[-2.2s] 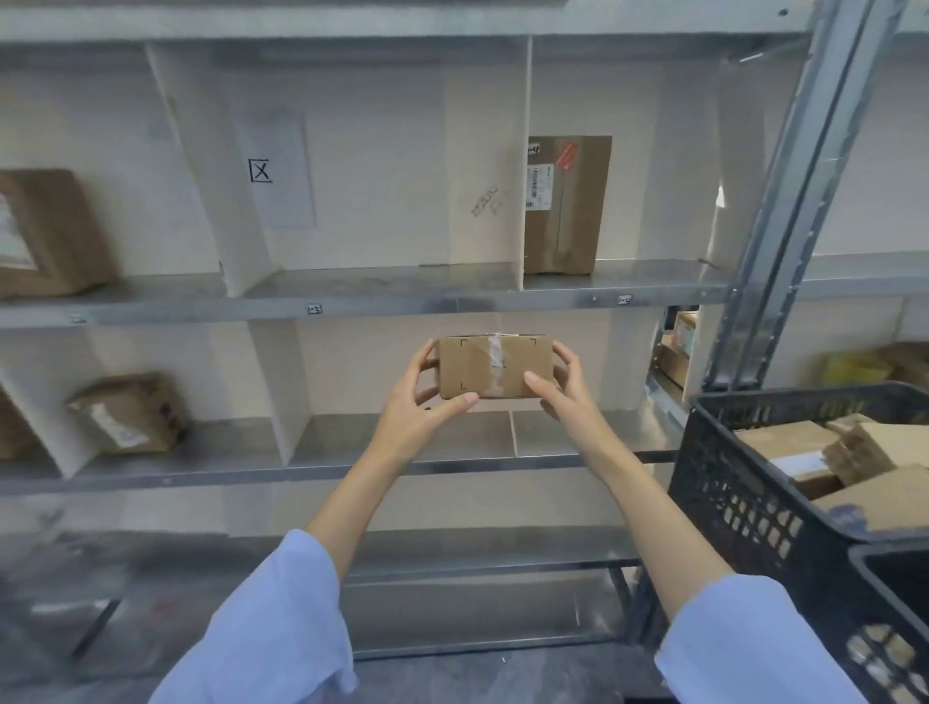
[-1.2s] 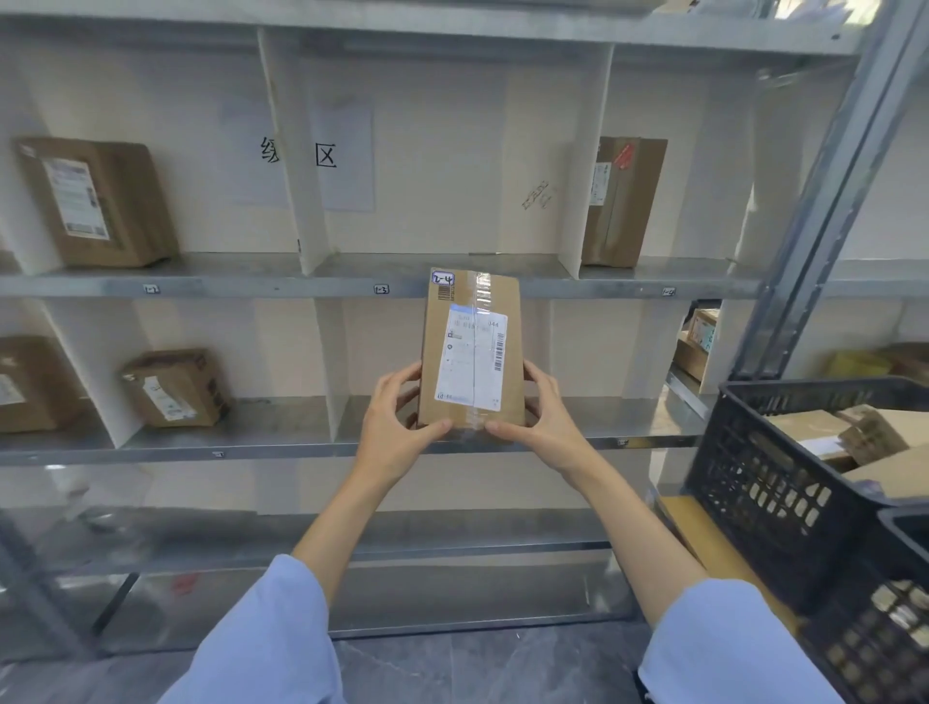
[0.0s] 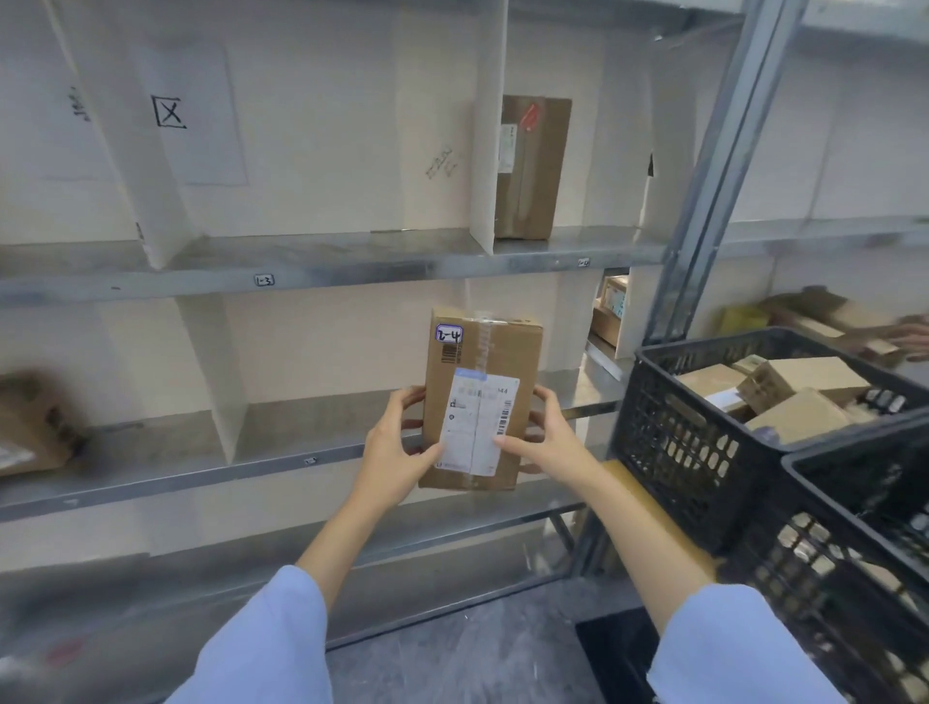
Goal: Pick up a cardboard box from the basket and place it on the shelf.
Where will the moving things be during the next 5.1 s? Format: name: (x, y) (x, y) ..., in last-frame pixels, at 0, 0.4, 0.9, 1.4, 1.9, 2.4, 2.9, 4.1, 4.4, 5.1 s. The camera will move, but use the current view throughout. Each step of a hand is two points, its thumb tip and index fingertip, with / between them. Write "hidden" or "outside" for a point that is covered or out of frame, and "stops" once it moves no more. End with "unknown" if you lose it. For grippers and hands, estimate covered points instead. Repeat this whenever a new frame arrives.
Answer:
taped cardboard box marked 2-4: (479, 401) (529, 372) (522, 346) (499, 347) stops
long narrow cardboard box marked 1-3: hidden hidden hidden hidden hidden hidden hidden (917, 653) (919, 651) (922, 624)
left hand: (445, 441)/(427, 387) (481, 405)/(474, 371) (473, 386)/(453, 370) (459, 386)/(439, 372) (471, 387)/(454, 368) (528, 400)/(516, 370) (782, 428)/(771, 386) (884, 574)/(873, 545) (885, 587)/(868, 566) (924, 594)/(907, 563)
right hand: (493, 436)/(524, 383) (538, 403)/(562, 366) (529, 372)/(544, 344) (509, 375)/(520, 348) (526, 376)/(535, 361) (595, 397)/(612, 375) (865, 449)/(906, 426) (898, 595)/outside (892, 597)/outside (922, 599)/outside

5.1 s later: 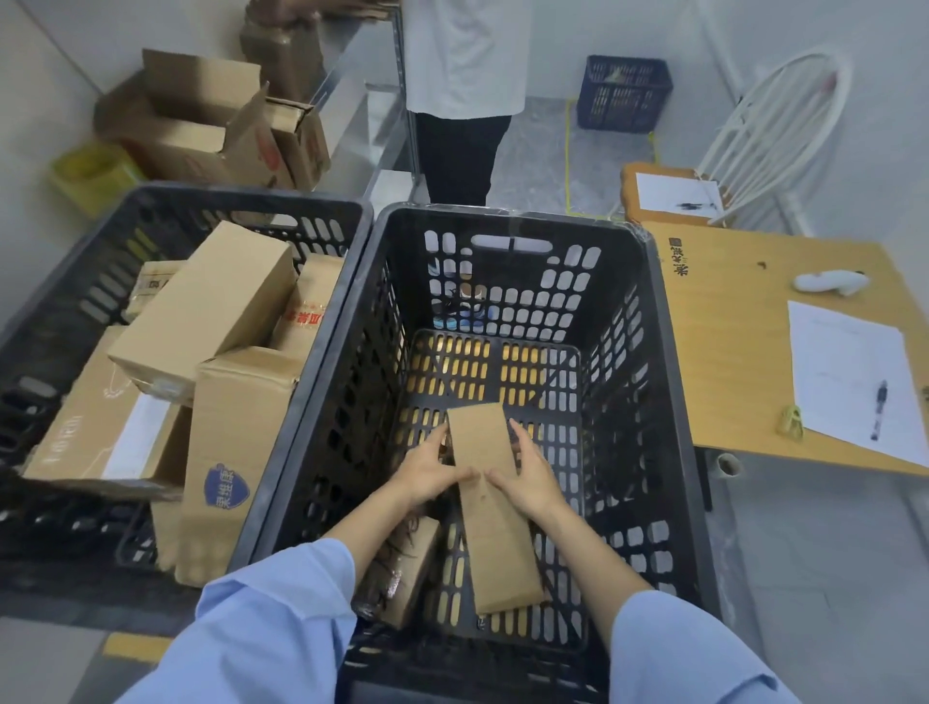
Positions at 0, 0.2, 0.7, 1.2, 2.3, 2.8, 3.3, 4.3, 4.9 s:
long narrow cardboard box marked 1-3: (493, 505) (484, 484) (485, 415) (512, 417) hidden hidden hidden hidden hidden
left hand: (479, 469)/(453, 421) (489, 448)/(458, 391) (488, 387)/(446, 336) (482, 378)/(421, 333) outside unknown
right hand: (480, 471)/(512, 416) (482, 450)/(523, 398) (466, 389)/(520, 334) (509, 374)/(517, 297) outside unknown

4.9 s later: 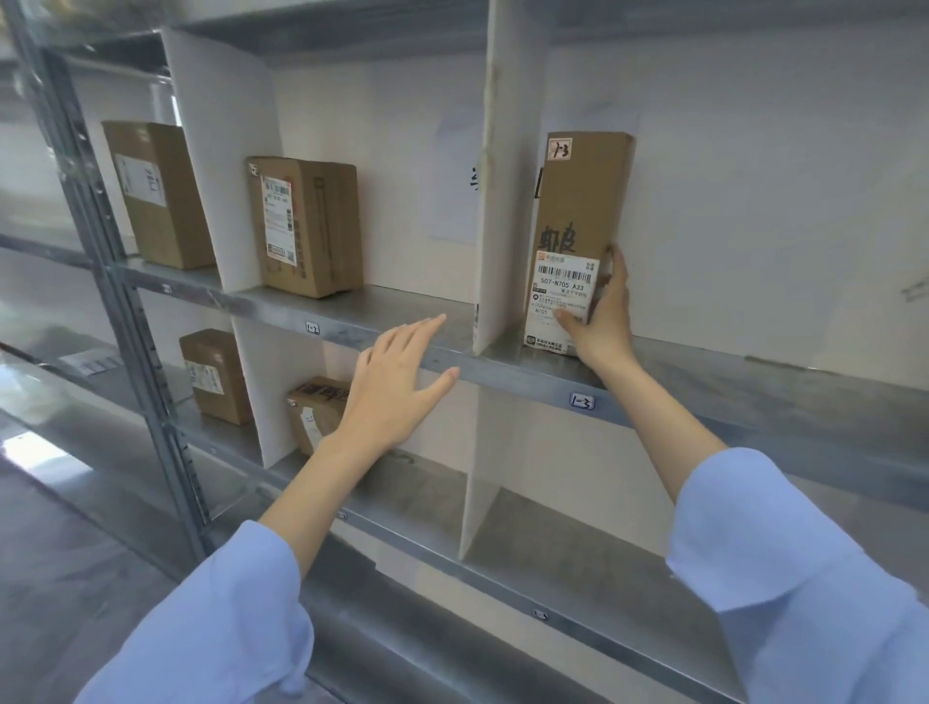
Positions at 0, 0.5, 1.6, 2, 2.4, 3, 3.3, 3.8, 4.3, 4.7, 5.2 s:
left hand: (455, 367)/(442, 314) (503, 502)/(496, 418) unknown
right hand: (557, 317)/(612, 247) (624, 432)/(676, 368) unknown

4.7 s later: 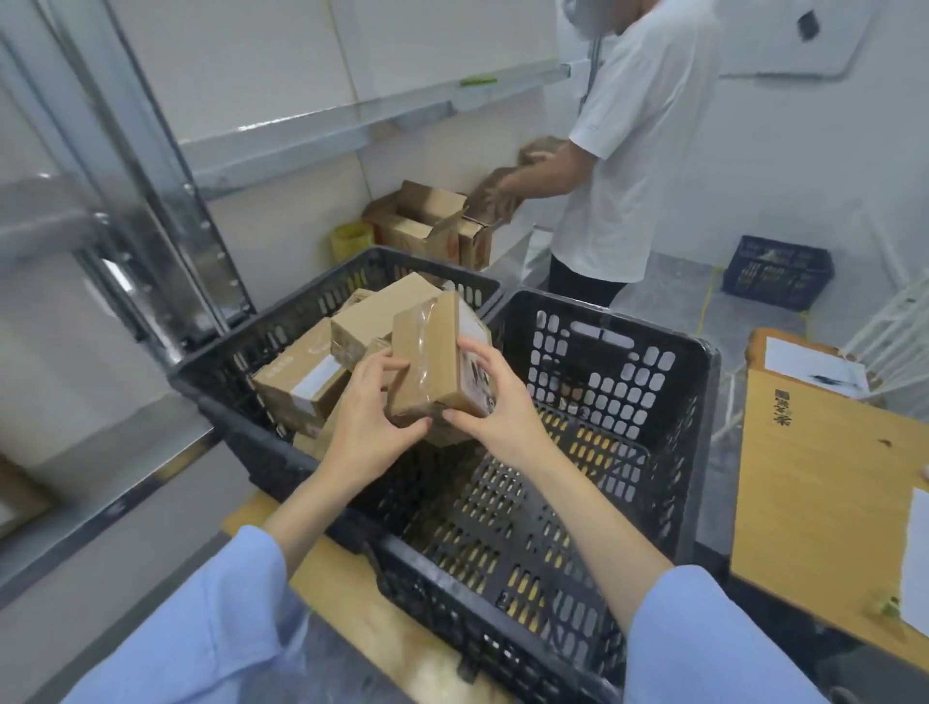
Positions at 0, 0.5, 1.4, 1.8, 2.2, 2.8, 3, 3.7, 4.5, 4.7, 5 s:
small cardboard box marked 2-3: (440, 360) (279, 392) outside hidden hidden hidden hidden hidden hidden hidden hidden
left hand: (435, 414)/(411, 363) (301, 443)/(265, 389) outside unknown
right hand: (442, 412)/(457, 344) (313, 442)/(306, 364) outside outside unknown

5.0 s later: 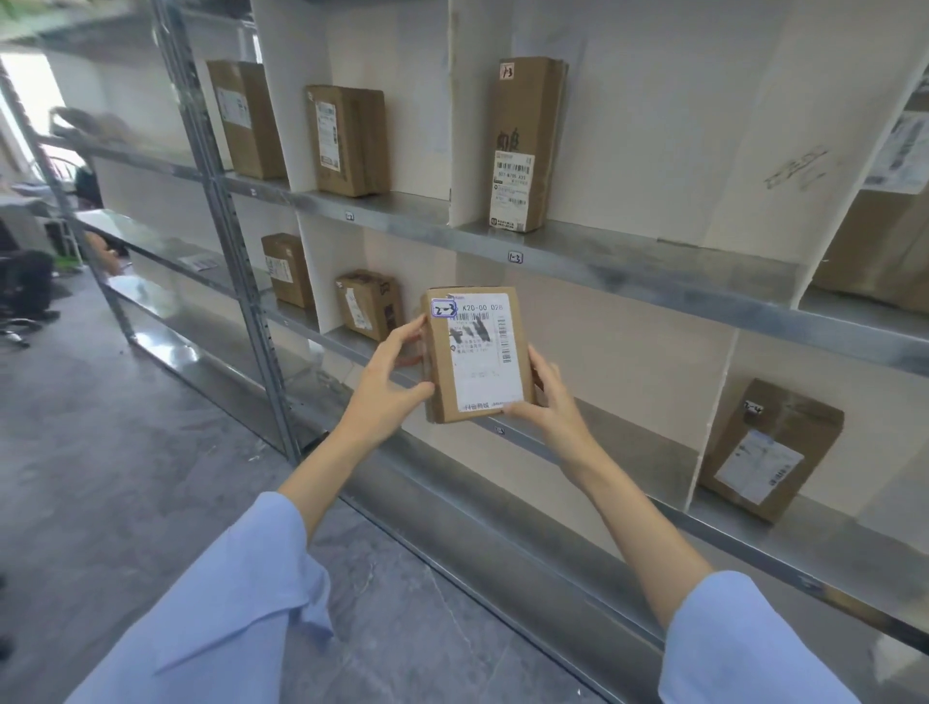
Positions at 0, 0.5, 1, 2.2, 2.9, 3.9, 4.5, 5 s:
small cardboard box marked 2-3: (475, 354) (468, 355) (472, 342) (492, 340) (497, 350) stops
left hand: (432, 382)/(425, 314) (444, 378)/(436, 322) (454, 368)/(457, 328) (432, 370)/(434, 355) (554, 410)/(564, 389) outside outside outside
right hand: (498, 408)/(510, 343) (490, 390)/(513, 351) (479, 381)/(515, 351) (495, 372)/(527, 362) (595, 415)/(631, 403) outside outside outside

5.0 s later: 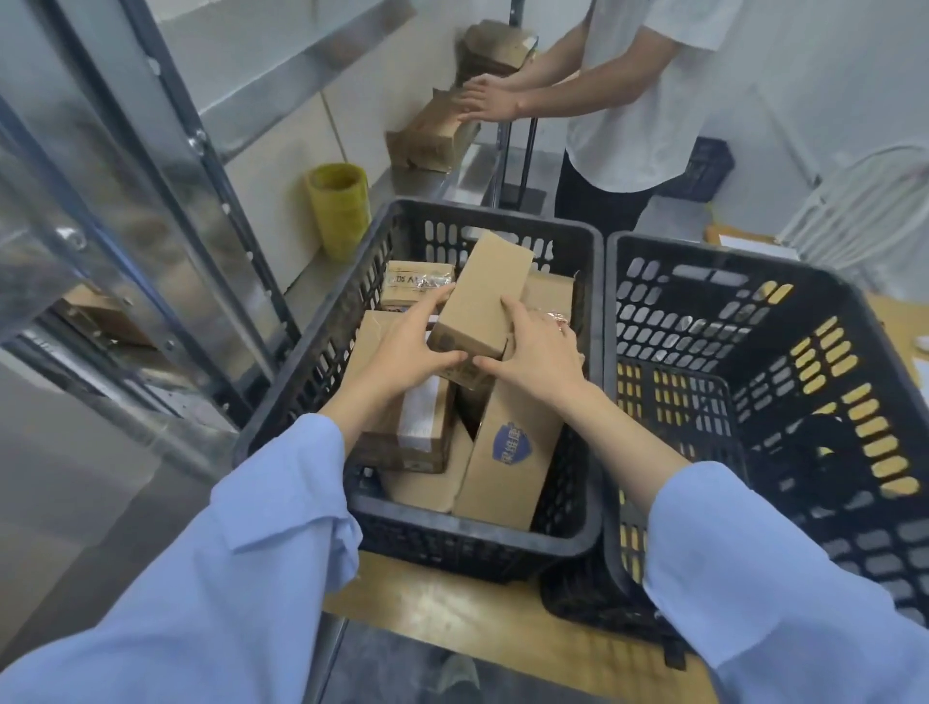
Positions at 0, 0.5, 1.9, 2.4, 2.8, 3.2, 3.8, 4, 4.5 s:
oblong cardboard box marked 1-1: (482, 302) (450, 278) outside hidden hidden hidden hidden hidden hidden
left hand: (466, 354)/(457, 285) (446, 354)/(417, 284) unknown
right hand: (475, 351)/(504, 291) (461, 355)/(480, 275) outside unknown

